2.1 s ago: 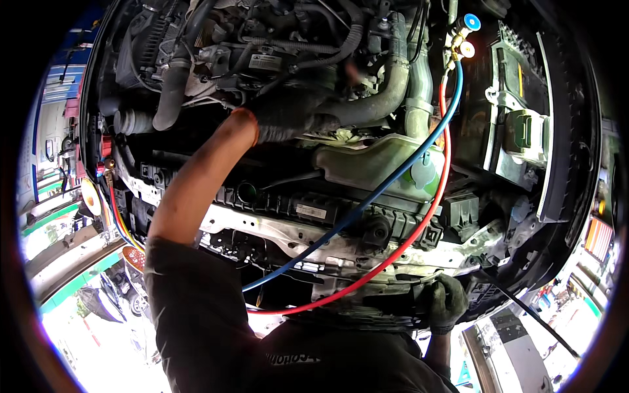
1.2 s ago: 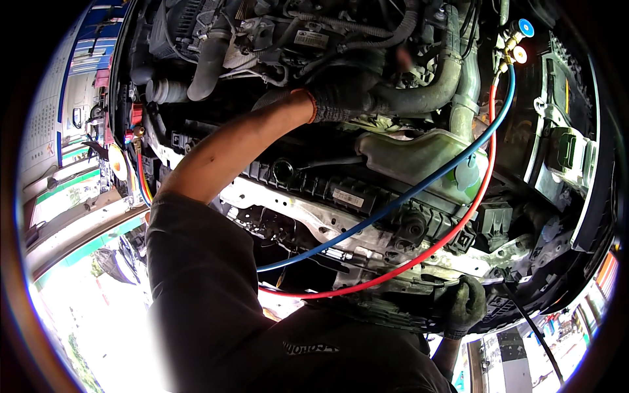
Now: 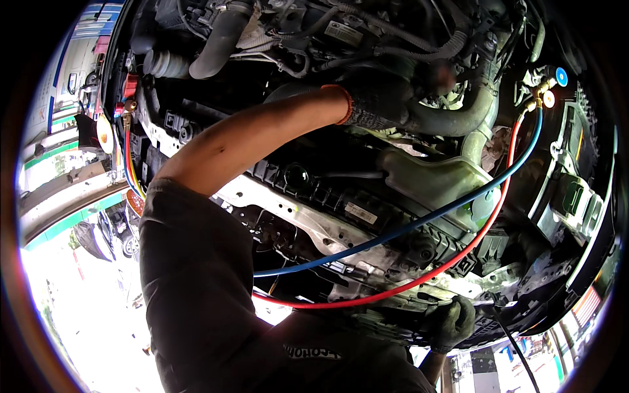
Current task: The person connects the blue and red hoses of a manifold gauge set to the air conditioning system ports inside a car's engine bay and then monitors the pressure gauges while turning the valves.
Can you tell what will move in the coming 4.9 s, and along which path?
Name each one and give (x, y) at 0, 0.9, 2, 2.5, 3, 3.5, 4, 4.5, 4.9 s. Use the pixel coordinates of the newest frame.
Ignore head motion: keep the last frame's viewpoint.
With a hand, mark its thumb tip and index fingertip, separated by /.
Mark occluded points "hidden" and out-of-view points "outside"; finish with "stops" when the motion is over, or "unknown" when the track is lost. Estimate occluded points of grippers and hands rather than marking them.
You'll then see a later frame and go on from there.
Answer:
manifold gauge set: (128, 98) (128, 98) (128, 98) (128, 98) (128, 98) (135, 94) (125, 80) (109, 248) (302, 388)
yellow hose: (132, 169) (132, 169) (132, 169) (132, 169) (132, 169) (132, 169) (151, 181) (171, 311) (242, 357)
left hand: (419, 119)/(422, 100) (405, 126)/(401, 104) (177, 226)/(174, 223) (240, 287)/(243, 285) (197, 276)/(193, 269) (152, 113)/(138, 105) (133, 92)/(134, 87) (133, 275)/(102, 258) (280, 367)/(261, 371)
right hand: (459, 306)/(461, 298) (453, 309)/(453, 306) (459, 295)/(460, 291) (453, 294)/(457, 283) (447, 289)/(458, 279) (415, 317)/(433, 313) (384, 315)/(391, 317) (367, 328)/(379, 321) (380, 370)/(351, 345)

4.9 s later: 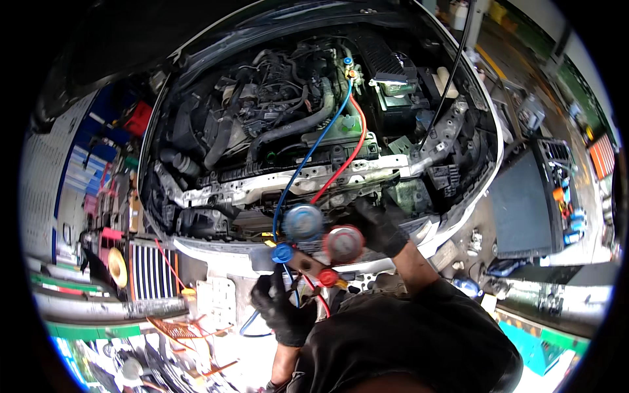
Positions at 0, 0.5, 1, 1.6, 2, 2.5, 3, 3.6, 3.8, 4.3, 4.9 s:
manifold gauge set: (314, 248) (441, 195) (431, 171) (423, 168) (419, 181) (426, 184) stops
yellow hose: (266, 286) (388, 282) hidden hidden hidden (411, 250) stops
blue hose: (293, 179) (293, 179) (293, 179) (293, 179) (293, 179) (282, 227) (284, 221) (272, 214) stops
left hand: (307, 298)/(279, 268) (416, 235)/(396, 203) (436, 207)/(403, 179) (426, 202)/(397, 178) (425, 225)/(397, 195) (390, 263)/(393, 258) (382, 262)/(381, 260) (331, 210)/(325, 204) stops
right hand: (361, 197)/(333, 204) (461, 154)/(446, 154) (429, 140)/(426, 137) (413, 134)/(411, 118) (410, 143)/(410, 142) (435, 162)/(432, 155) (457, 174)/(456, 166) (463, 174)/(460, 165) (465, 173)/(462, 164) (471, 168)/(468, 160) (471, 166)/(469, 158)

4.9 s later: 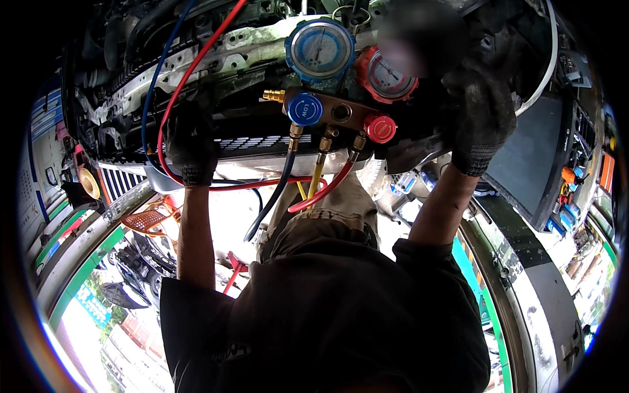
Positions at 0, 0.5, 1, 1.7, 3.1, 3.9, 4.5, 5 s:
manifold gauge set: (346, 90) (346, 90) (345, 84) (345, 88) (342, 89) (345, 90) (355, 79) (355, 79)
left hand: (202, 116)/(194, 102) (201, 115)/(195, 103) (201, 115)/(195, 104) (202, 118)/(194, 104) (205, 122)/(192, 105) (205, 120)/(194, 107) (210, 110)/(205, 99) (221, 214)/(218, 208)
right hand: (470, 80)/(473, 64) (473, 81)/(474, 63) (347, 56)/(367, 11) (338, 31)/(342, 16) (350, 43)/(346, 18) (350, 41)/(349, 18) (451, 133)/(447, 97) (331, 192)/(335, 181)

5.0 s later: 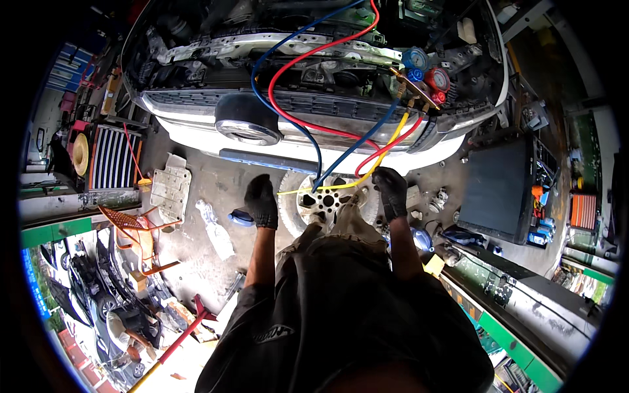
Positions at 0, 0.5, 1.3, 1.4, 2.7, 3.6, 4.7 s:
manifold gauge set: (421, 81) (419, 75) (463, 33) (466, 36) hidden (470, 133) (436, 65)
yellow hose: (366, 177) (352, 181) (392, 136) (392, 134) (462, 334) (455, 216) (444, 164)
red hose: (290, 116) (290, 116) (397, 76) (397, 75) (444, 208) (449, 234) (432, 164)
blue hose: (300, 128) (300, 128) (300, 128) (300, 128) (404, 175) (408, 158) (398, 130)
left hand: (270, 181)/(268, 174) (289, 223)/(289, 220) unknown
right hand: (376, 177)/(379, 169) (420, 103)/(401, 102) (442, 85)/(431, 64) (435, 89)/(424, 70) (506, 341)/(523, 324) (475, 178)/(477, 160) (447, 98)/(447, 88)

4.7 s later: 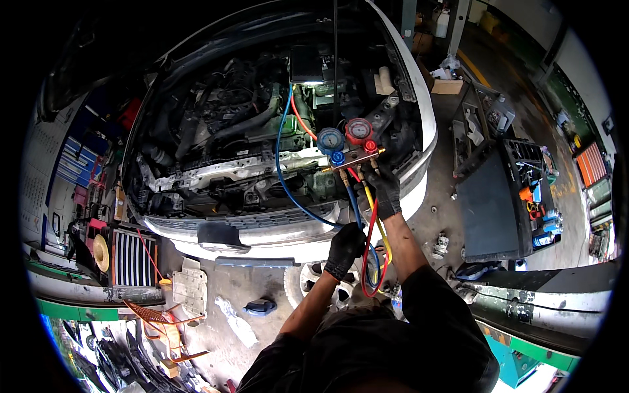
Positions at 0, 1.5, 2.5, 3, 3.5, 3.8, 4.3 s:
manifold gauge set: (350, 145) (333, 169) stops
yellow hose: (383, 236) (361, 244) (365, 266) (401, 316) (450, 271) (492, 233) (475, 262)
red hose: (370, 241) (387, 235) (375, 279) (382, 293) (373, 286) (374, 284) (381, 291)
blue hose: (329, 222) (328, 233) (327, 239) stops
left hand: (362, 234)/(363, 231) (341, 264)/(343, 262) (331, 298)/(333, 295) (365, 289)/(372, 290) (359, 283)/(367, 284) (360, 276)/(368, 278) (371, 285)/(380, 282)
right hand: (370, 172)/(369, 162) (360, 241)/(363, 238) (360, 296)/(365, 298) outside (485, 324)/(484, 322) (535, 298)/(526, 311) (529, 263)/(518, 263)

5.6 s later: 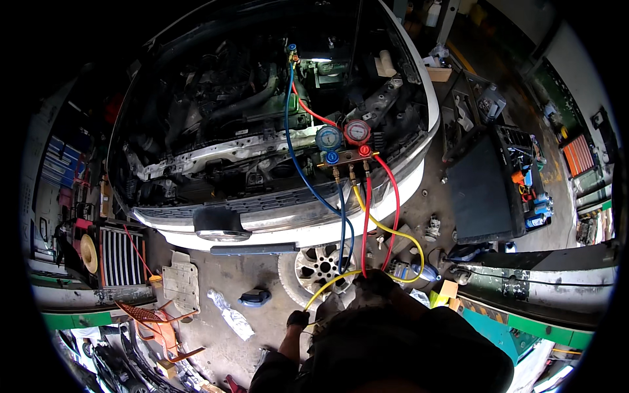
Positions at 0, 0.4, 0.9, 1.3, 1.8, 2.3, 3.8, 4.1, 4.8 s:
yellow hose: (378, 275) (321, 319) (267, 329) (342, 269) (349, 289) (324, 272) (349, 255) (350, 257) (353, 251)
red hose: (378, 270) (405, 262) (387, 268) (386, 281) stops
left hand: (309, 314)/(306, 318) (271, 364)/(270, 365) (235, 318)/(232, 320) (321, 306)/(330, 297) (267, 266)/(283, 264) (279, 303)/(279, 301) (293, 321)/(300, 327) (285, 324)/(296, 330) (284, 314)/(293, 321)
right hand: (357, 283)/(359, 283) (397, 267)/(401, 265) (389, 267)/(389, 248) (350, 244)/(336, 239) (298, 295)/(295, 295) (349, 209)/(358, 205) (332, 156)/(337, 155) stops

